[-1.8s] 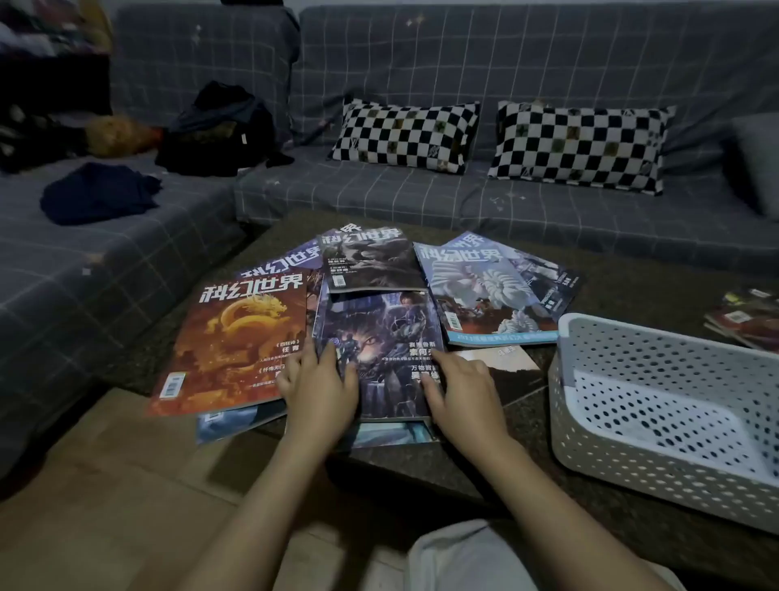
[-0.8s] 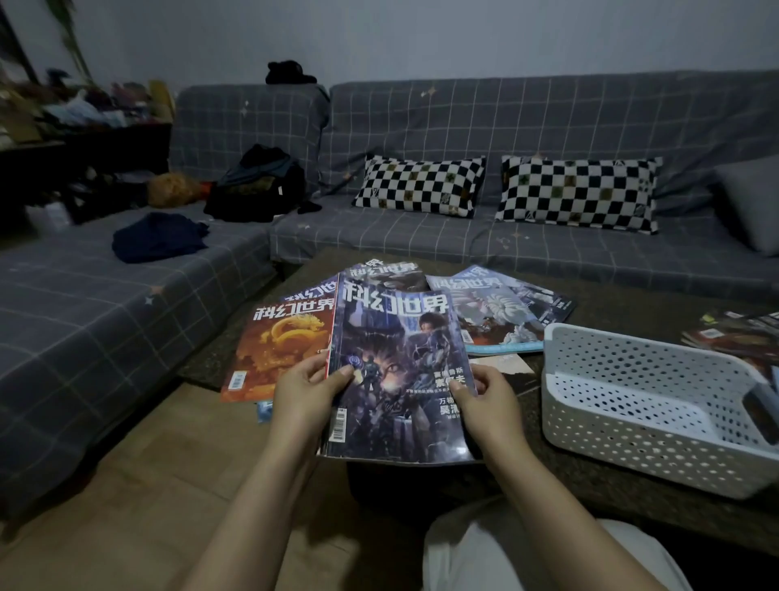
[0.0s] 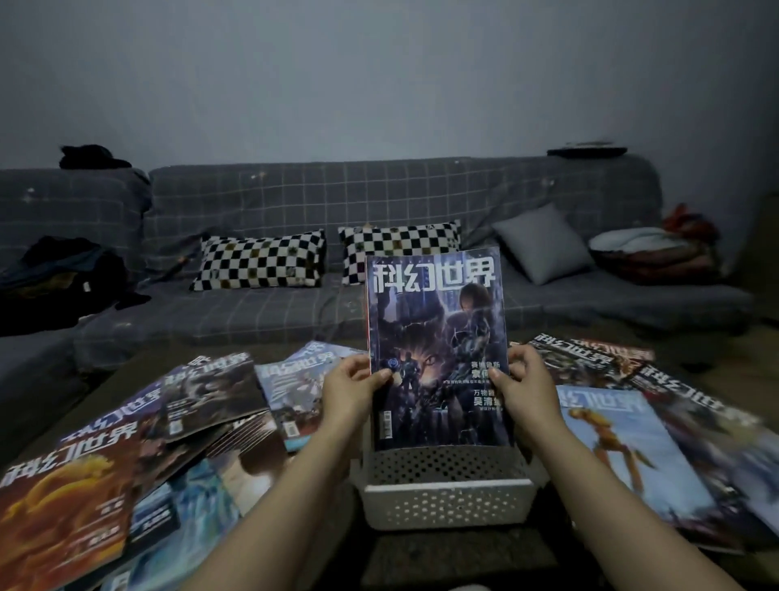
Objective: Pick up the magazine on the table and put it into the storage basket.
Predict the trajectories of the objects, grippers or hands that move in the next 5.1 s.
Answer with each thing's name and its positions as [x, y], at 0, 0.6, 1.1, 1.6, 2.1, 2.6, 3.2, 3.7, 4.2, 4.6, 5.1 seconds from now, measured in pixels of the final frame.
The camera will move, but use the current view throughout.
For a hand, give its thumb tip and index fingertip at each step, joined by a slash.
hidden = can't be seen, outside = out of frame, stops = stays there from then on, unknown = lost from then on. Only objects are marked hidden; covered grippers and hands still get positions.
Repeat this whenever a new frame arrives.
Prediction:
dark purple magazine with armored figures cover: [438, 350] [445, 379] [439, 405] [441, 407] [441, 407] [441, 407] [441, 407] [441, 407] [441, 407] hidden hidden
gray magazine with pale creature cover: [213, 392] [213, 392] [213, 392] [213, 392] [213, 392] [209, 391] [187, 397] [305, 350] [453, 362] [444, 394] [439, 405]
left hand: [387, 376]/[382, 366] [400, 397]/[393, 397] [394, 405]/[381, 382] [384, 390]/[369, 369] [229, 401]/[225, 395] [186, 409]/[172, 420] [129, 441]/[113, 440] [240, 407]/[226, 378] [409, 400]/[395, 388] [405, 423]/[382, 396] [404, 423]/[376, 405]
right hand: [490, 369]/[498, 362] [495, 410]/[496, 373] [480, 405]/[496, 371] [426, 395]/[439, 366] [262, 399]/[267, 379] [244, 408]/[260, 394] [227, 411]/[248, 397] [365, 368]/[374, 355] [501, 385]/[509, 370] [489, 412]/[501, 401] [490, 421]/[501, 413]

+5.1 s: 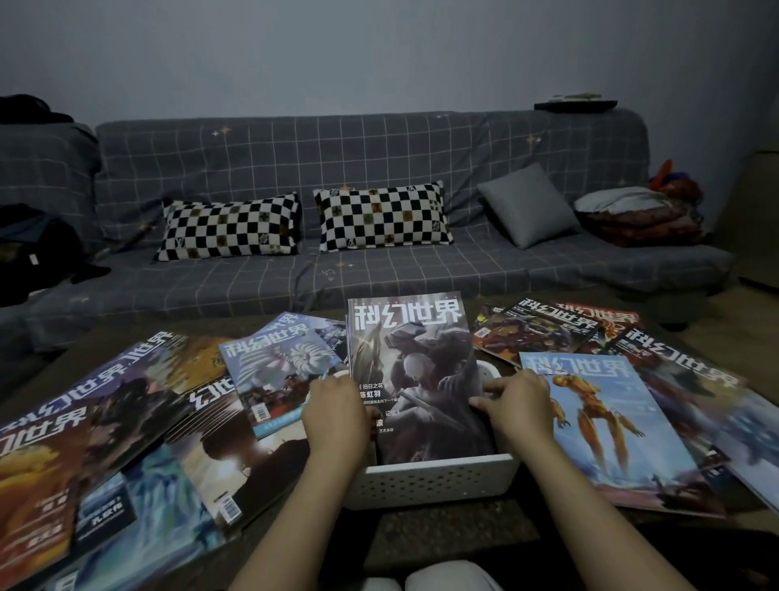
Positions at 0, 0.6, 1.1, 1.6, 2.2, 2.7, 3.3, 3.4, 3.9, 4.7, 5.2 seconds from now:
lavender magazine with white shells cover: [280, 378] [280, 378] [280, 378] [280, 378] [277, 371] [276, 368] [260, 296] [292, 291] [421, 349] [420, 384] [419, 382]
left hand: [379, 401]/[349, 383] [363, 392]/[354, 401] [363, 389]/[351, 393] [299, 359]/[312, 370] [249, 369]/[241, 369] [250, 379]/[242, 367] [198, 321]/[190, 296] [222, 311]/[220, 291] [373, 364]/[361, 356] [362, 386]/[356, 390] [358, 386]/[355, 390]
right hand: [472, 395]/[483, 385] [471, 383]/[476, 364] [465, 385]/[478, 357] [365, 358]/[380, 326] [296, 374]/[313, 369] [293, 367]/[324, 356] [309, 283]/[322, 274] [344, 275]/[356, 266] [468, 340]/[479, 333] [473, 367]/[479, 352] [471, 372]/[476, 355]

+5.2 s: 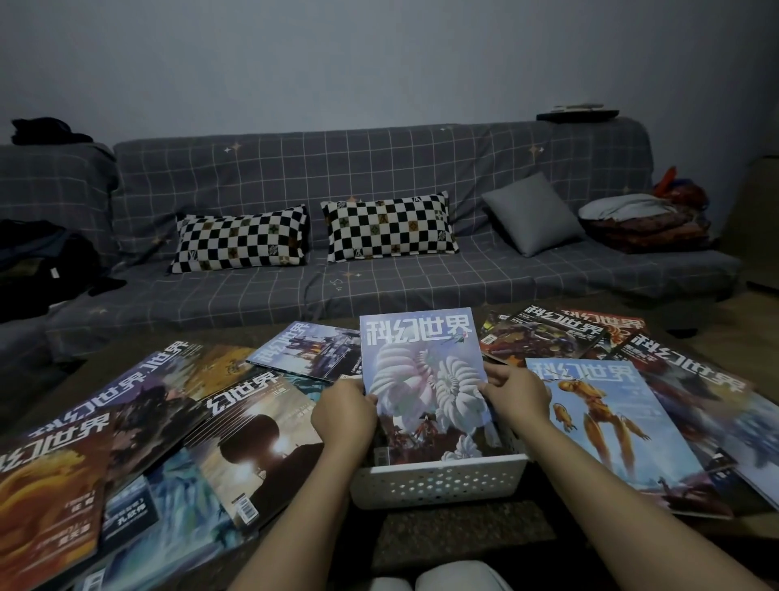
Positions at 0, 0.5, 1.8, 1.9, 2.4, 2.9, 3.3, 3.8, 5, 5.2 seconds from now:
light blue magazine with orange robot cover: [611, 424] [611, 424] [628, 439] [636, 429] [587, 387] [447, 370] [429, 382] [428, 394] [407, 393] [407, 393]
left hand: [368, 391]/[366, 396] [476, 384]/[453, 361] [589, 420]/[563, 391] [590, 413]/[567, 383] [532, 372]/[509, 342] [402, 363]/[385, 334] [382, 381]/[369, 364] [376, 390]/[366, 381] [635, 379]/[629, 376] [631, 373]/[620, 371]
right hand: [478, 377]/[483, 360] [514, 391]/[516, 371] [679, 449]/[692, 447] [690, 441]/[692, 442] [656, 385]/[657, 385] [496, 363]/[505, 359] [473, 383]/[484, 381] [477, 386]/[489, 396] [685, 401]/[688, 398] [684, 404]/[694, 399]

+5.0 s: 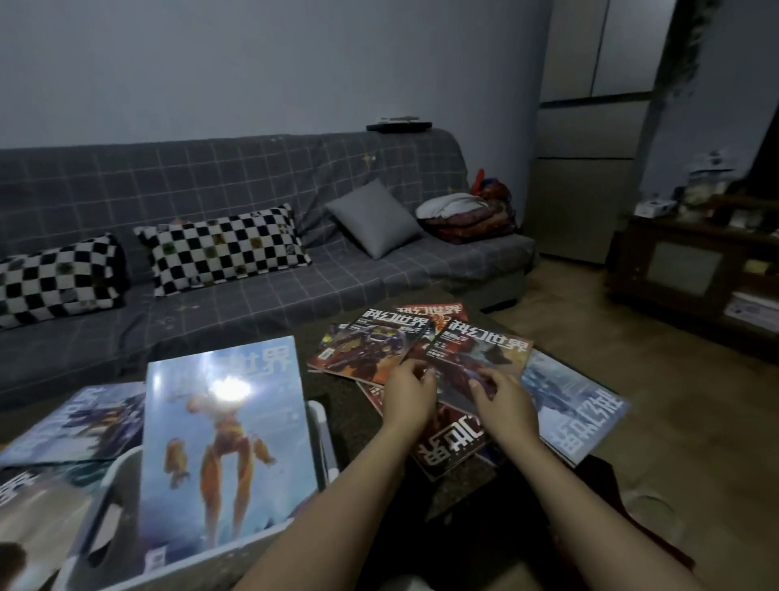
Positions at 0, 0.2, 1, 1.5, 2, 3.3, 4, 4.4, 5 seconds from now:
magazine with glossy red spacecraft cover: [471, 366] [474, 363] [476, 360] [339, 339] [254, 402] [253, 430] [221, 424] stops
magazine with yellow-eyed mech cover: [369, 345] [369, 345] [369, 345] [369, 345] [369, 345] [369, 345] [369, 345] [372, 339] [383, 357]
left hand: [431, 368]/[430, 366] [439, 359]/[434, 359] [426, 343]/[428, 359] [249, 354]/[250, 350] [152, 401]/[149, 389] [188, 422]/[176, 404] [380, 336]/[381, 333] [389, 345]/[377, 342] [383, 354]/[350, 351]
right hand: [472, 378]/[478, 373] [480, 377]/[490, 369] [522, 362]/[527, 345] [394, 336]/[405, 310] [293, 389]/[296, 379] [301, 411]/[310, 396] [419, 353]/[422, 347] [414, 356]/[419, 349] [411, 361]/[423, 352]

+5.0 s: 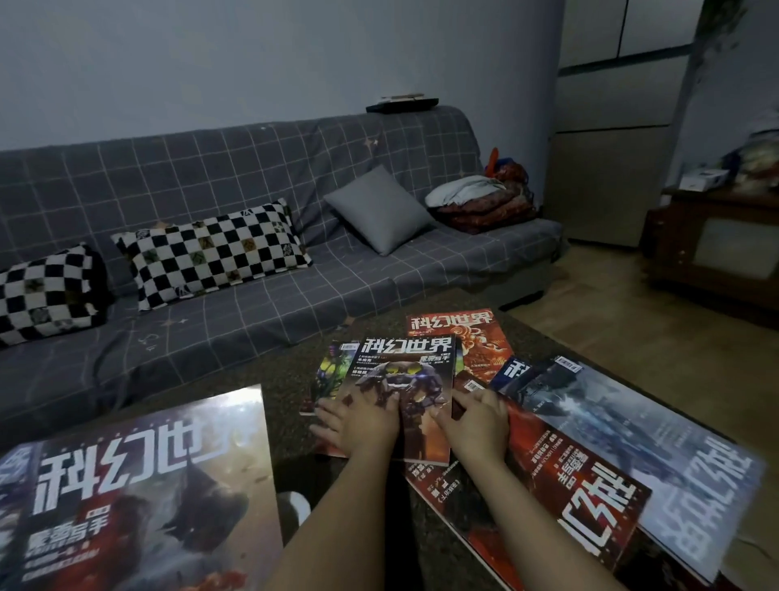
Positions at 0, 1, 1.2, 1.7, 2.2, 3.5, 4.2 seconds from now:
magazine with yellow-eyed mech cover: [396, 396] [416, 314] [301, 344] [137, 504] [167, 578] [192, 553] [192, 553]
left hand: [395, 392]/[352, 387] [318, 324]/[312, 324] [152, 364]/[143, 355] outside outside outside outside
right hand: [435, 402]/[449, 386] [502, 354]/[517, 310] [418, 370]/[424, 335] [244, 506]/[257, 496] [262, 565]/[280, 567] outside outside

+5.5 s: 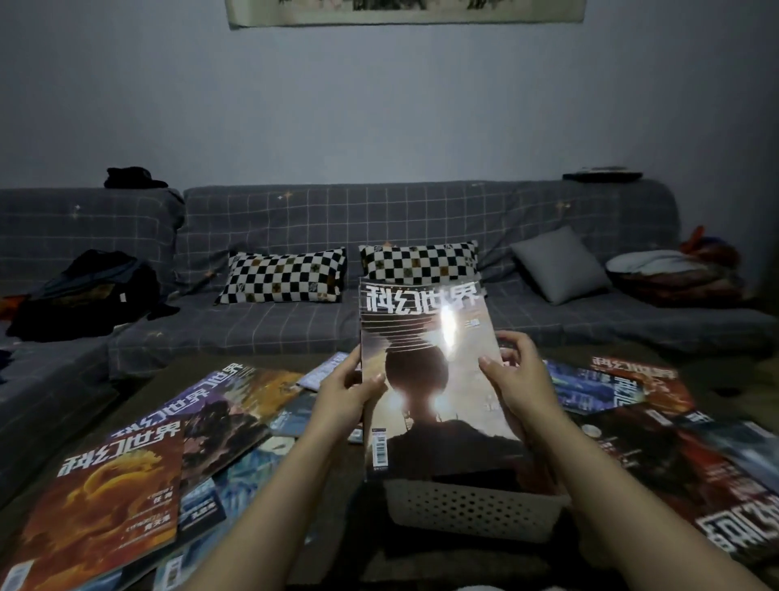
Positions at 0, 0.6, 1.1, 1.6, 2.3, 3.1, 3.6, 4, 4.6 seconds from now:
sepia magazine with dark sphere cover: [432, 380] [479, 411] [478, 420] [478, 386] [472, 411] [475, 424] [465, 426] stops
dark red magazine with black figure cover: [676, 475] [676, 475] [676, 475] [676, 475] [676, 475] [676, 475] [676, 475] [678, 479] [706, 473]
left hand: [381, 375]/[370, 335] [431, 408]/[418, 383] [432, 367]/[423, 370] [426, 340]/[412, 328] [419, 353]/[410, 333] [480, 369]/[472, 347] [634, 440]/[625, 430] [644, 464]/[624, 456] [706, 429]/[683, 389]
right hand: [480, 355]/[490, 334] [537, 413]/[536, 400] [509, 372]/[503, 378] [514, 343]/[515, 334] [500, 364]/[519, 347] [519, 382]/[535, 358] [663, 464]/[666, 456] [699, 485]/[736, 470] [754, 438]/[760, 440]

